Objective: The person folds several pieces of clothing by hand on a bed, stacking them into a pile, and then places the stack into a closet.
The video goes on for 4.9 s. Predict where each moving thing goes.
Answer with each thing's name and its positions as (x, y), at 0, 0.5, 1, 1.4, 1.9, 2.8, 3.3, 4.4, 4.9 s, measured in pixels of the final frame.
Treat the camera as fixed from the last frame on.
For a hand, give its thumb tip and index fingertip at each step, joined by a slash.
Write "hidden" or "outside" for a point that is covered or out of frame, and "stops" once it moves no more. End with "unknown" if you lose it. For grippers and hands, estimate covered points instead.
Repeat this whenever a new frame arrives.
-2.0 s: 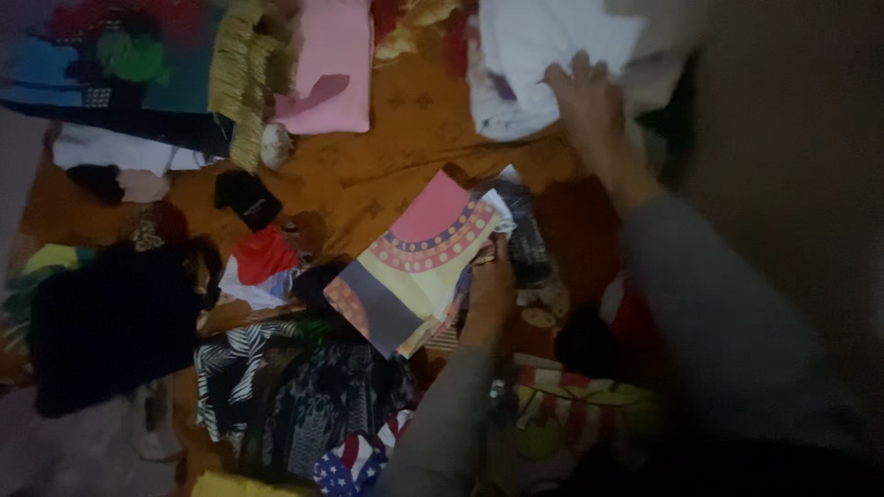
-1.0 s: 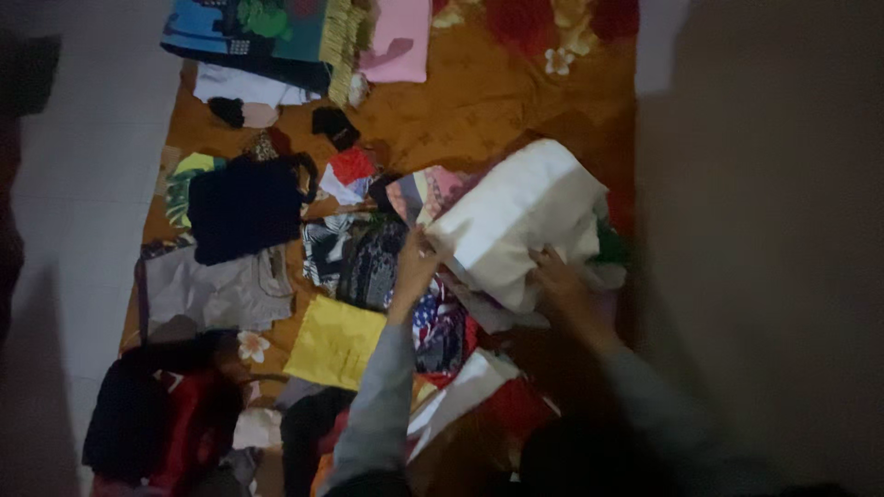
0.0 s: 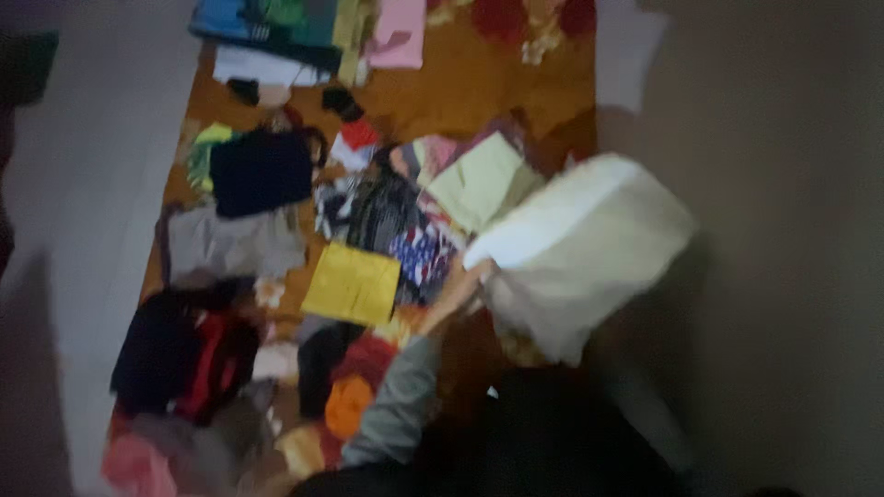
white folded cloth: (587, 248) (473, 396) (486, 414) (484, 394) (471, 398) (470, 329) (475, 347) (534, 425) (534, 425)
pale yellow and maroon folded cloths: (481, 179) (481, 179) (481, 179) (481, 179) (481, 179) (489, 170) (518, 134) (445, 373) (463, 368)
left hand: (493, 261)/(497, 245) (413, 352)/(414, 354) (456, 402)/(428, 361) (483, 392)/(464, 334) (517, 390)/(504, 339) (520, 382)/(506, 342) (521, 390)/(508, 347) (446, 345)/(465, 334) (392, 358)/(389, 347)
right hand: (571, 252)/(577, 252) (521, 364)/(508, 353) (528, 390)/(528, 371) (557, 365)/(607, 360) (531, 311)/(532, 299) (490, 217)/(482, 197) (547, 156)/(536, 145) (458, 404)/(453, 378) (461, 436)/(462, 389)

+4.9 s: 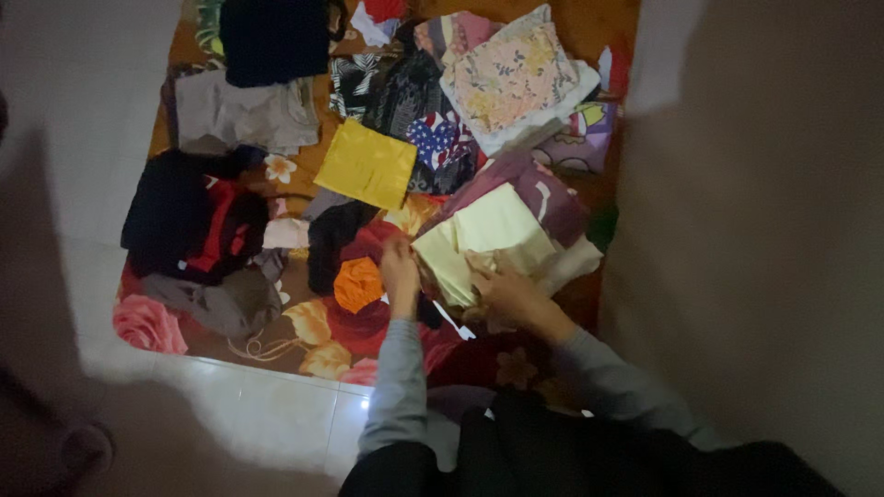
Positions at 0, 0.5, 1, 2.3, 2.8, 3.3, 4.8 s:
pale yellow and maroon folded cloths: (490, 239) (480, 259) (485, 236) (551, 176) (551, 176) (551, 176) hidden
peach floral folded cloth: (514, 76) (514, 76) (515, 91) (511, 265) (534, 253) (532, 231) hidden
white cloth with blue lattice pattern: (532, 127) (532, 127) (532, 127) (532, 127) (532, 127) (551, 87) (524, 222)
left hand: (402, 243)/(396, 235) (517, 258)/(500, 218) (514, 258)/(494, 221) (461, 277)/(422, 253) (556, 250)/(524, 205) (556, 242)/(522, 204) (470, 272)/(458, 243)
right hand: (471, 315)/(474, 273) (523, 218)/(522, 222) (514, 138)/(519, 145) (529, 299)/(528, 295) (632, 247)/(629, 245) (567, 137)/(559, 138) (545, 270)/(542, 264)

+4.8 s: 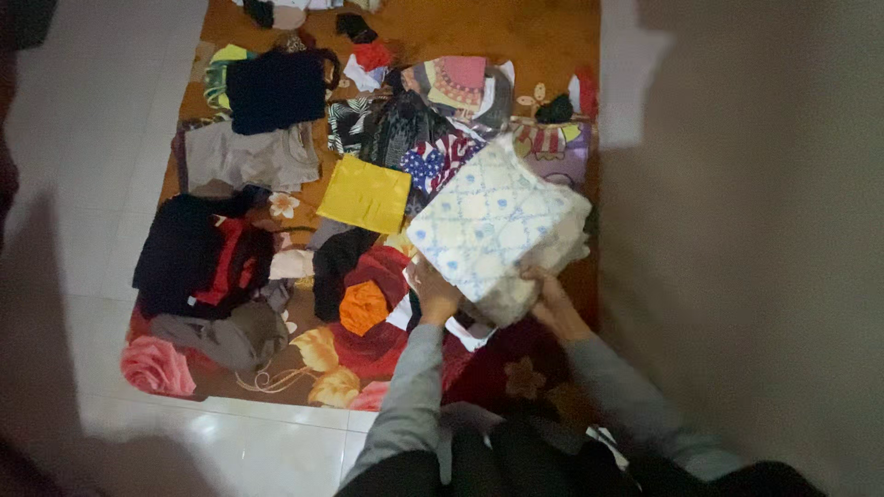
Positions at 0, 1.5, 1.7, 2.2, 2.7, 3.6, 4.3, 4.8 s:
white cloth with blue lattice pattern: (497, 228) (486, 225) (488, 224) (479, 225) (464, 222) (474, 226) (505, 249) (505, 249)
pink, yellow and navy patterned cloth: (449, 83) (449, 83) (449, 83) (449, 83) (435, 69) (448, 50) (519, 87) (488, 201)
left hand: (454, 280)/(439, 254) (437, 254)/(384, 243) (443, 237)/(408, 212) (489, 228)/(458, 193) (485, 236)/(450, 203) (478, 229)/(445, 200) (471, 218)/(446, 194) (446, 213)/(449, 212)
right hand: (523, 272)/(521, 267) (443, 237)/(446, 207) (456, 226)/(453, 204) (500, 106)/(495, 107) (461, 90)/(468, 86) (492, 49)/(484, 51) (608, 74)/(580, 73) (553, 195)/(527, 193)

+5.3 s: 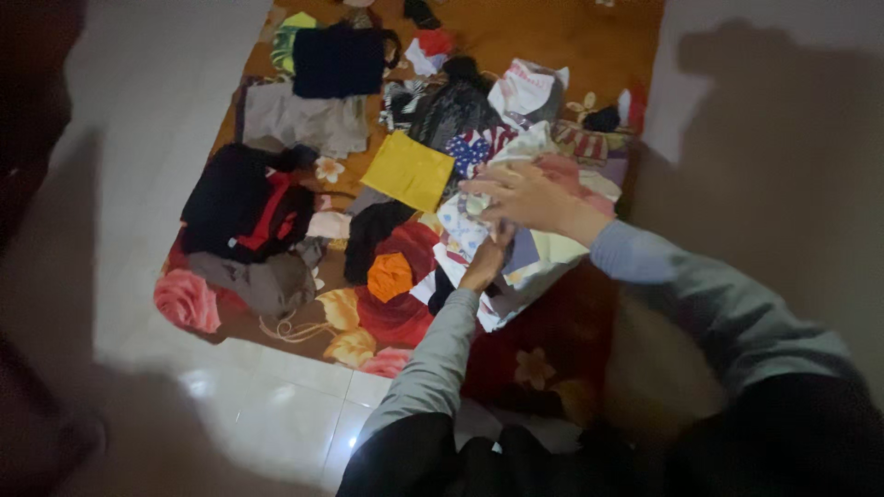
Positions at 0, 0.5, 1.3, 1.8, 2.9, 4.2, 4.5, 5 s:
white folded cloth: (497, 304) (497, 304) (497, 304) (497, 304) (497, 304) (488, 263) (489, 267) (485, 257)
pale yellow and maroon folded cloths: hidden hidden hidden hidden (480, 299) (517, 240) (510, 243) (523, 236)
white cloth with blue lattice pattern: (477, 221) (477, 221) (477, 221) (477, 221) (477, 221) (535, 202) (542, 215) (554, 224)
pink, yellow and navy patterned cloth: (546, 207) (532, 130) (538, 210) (549, 220) (548, 219) (603, 223) (602, 244) (598, 277)
red and white folded cloth: (445, 258) (445, 258) (445, 258) (445, 258) (445, 258) (473, 302) (470, 305) (462, 315)
left hand: (508, 225)/(498, 219) (514, 245)/(494, 228) (466, 244)/(490, 239) (461, 241)/(500, 244) (437, 266)/(447, 273) (530, 343)/(523, 338) (485, 324)/(476, 322) (500, 312)/(499, 295)
right hand: (500, 215)/(474, 217) (569, 88)/(539, 98) (504, 274)/(498, 256) (495, 263)/(510, 250) (503, 230)/(504, 205) (565, 249)/(564, 220) (551, 286)/(552, 260) (550, 322)/(554, 296)

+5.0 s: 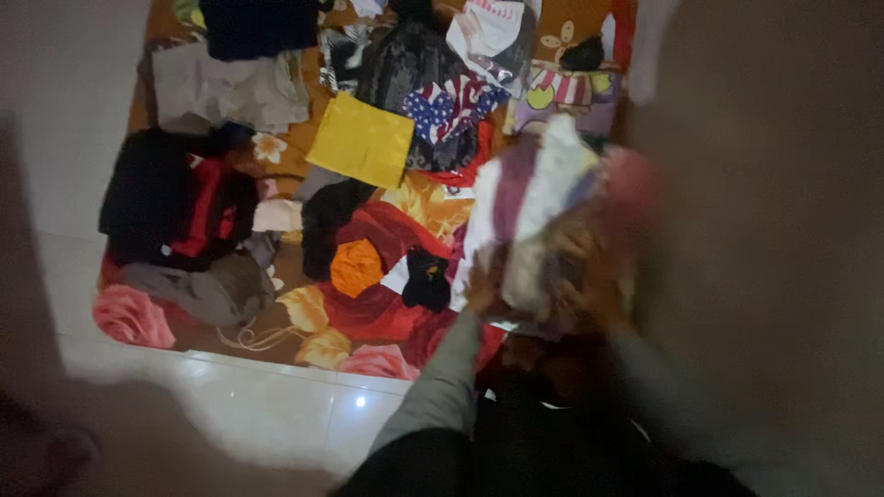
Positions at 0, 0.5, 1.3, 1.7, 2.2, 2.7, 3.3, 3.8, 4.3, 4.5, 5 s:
white folded cloth: (479, 228) (471, 221) (467, 317) stops
pale yellow and maroon folded cloths: (514, 186) (496, 199) (483, 235) stops
white cloth with blue lattice pattern: (552, 179) (528, 211) (200, 392) stops
pink, yellow and navy patterned cloth: (601, 221) (594, 215) (585, 241) (588, 265) (580, 287) (515, 379) (323, 398) stops
grey crumpled garment: (207, 290) (207, 290) (207, 290) (207, 290) (207, 290) (207, 290) (207, 290) (202, 351) (122, 453) (104, 437) (63, 386)
small black garment: (331, 217) (331, 217) (331, 217) (331, 217) (331, 217) (331, 217) (331, 217) (331, 217) (331, 217) (331, 217) (321, 282)
red and white folded cloth: (461, 283) (456, 274) hidden hidden hidden (411, 352) stops
small pale pink cloth: (278, 215) (278, 215) (278, 215) (278, 215) (278, 215) (278, 215) (278, 215) (278, 215) (278, 215) (278, 215) (282, 275)
left hand: (501, 270)/(497, 251) (481, 265)/(480, 241) (491, 273)/(487, 257) (504, 279)/(492, 259) (493, 285)/(486, 267) (399, 324)/(403, 302) (212, 449)/(233, 430) (155, 478)/(175, 461) (198, 434)/(203, 423) (183, 416)/(176, 410) (200, 369)/(216, 355)
right hand: (558, 284)/(559, 256) (548, 274)/(552, 242) (526, 291)/(533, 262) (541, 293)/(553, 262) (547, 294)/(565, 268) (494, 319)/(501, 291) (326, 363)/(323, 352) (259, 350)/(289, 306) (210, 440)/(216, 418) (249, 365)/(253, 355) (304, 320)/(313, 315)

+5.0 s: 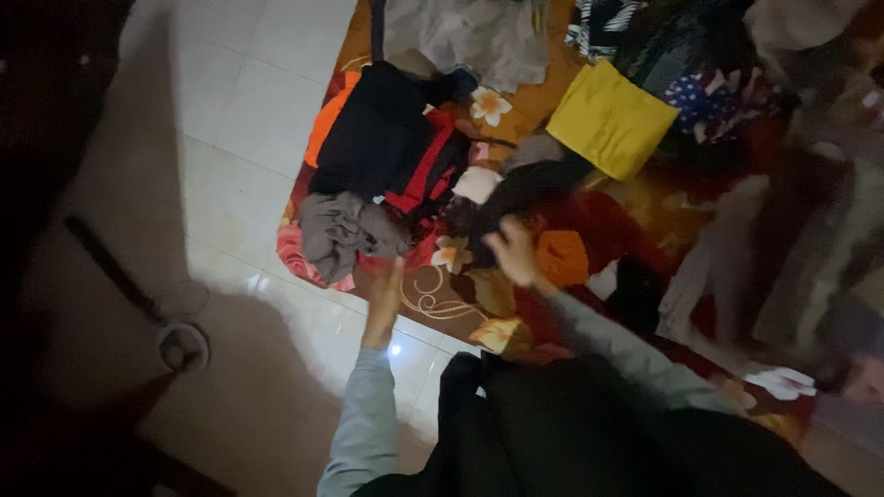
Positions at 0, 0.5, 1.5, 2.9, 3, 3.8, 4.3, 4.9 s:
small black garment: (514, 200) (440, 279) (420, 262) (381, 318) (381, 315) (431, 287) (467, 255) (469, 232)
small pale pink cloth: (477, 184) (465, 194) (423, 228) hidden hidden hidden hidden hidden
left hand: (400, 260)/(398, 250) (430, 310)/(421, 277) (363, 289)/(354, 271) (376, 300)/(354, 284) (380, 296)/(358, 279) (422, 307)/(416, 274) (494, 310)/(413, 257) (417, 243)/(443, 220)
right hand: (488, 237)/(493, 234) (479, 228)/(462, 243) (491, 208)/(530, 129) (392, 281)/(374, 249) (399, 302)/(377, 256) (447, 280)/(433, 227) (449, 225)/(458, 186) (518, 236)/(536, 194)

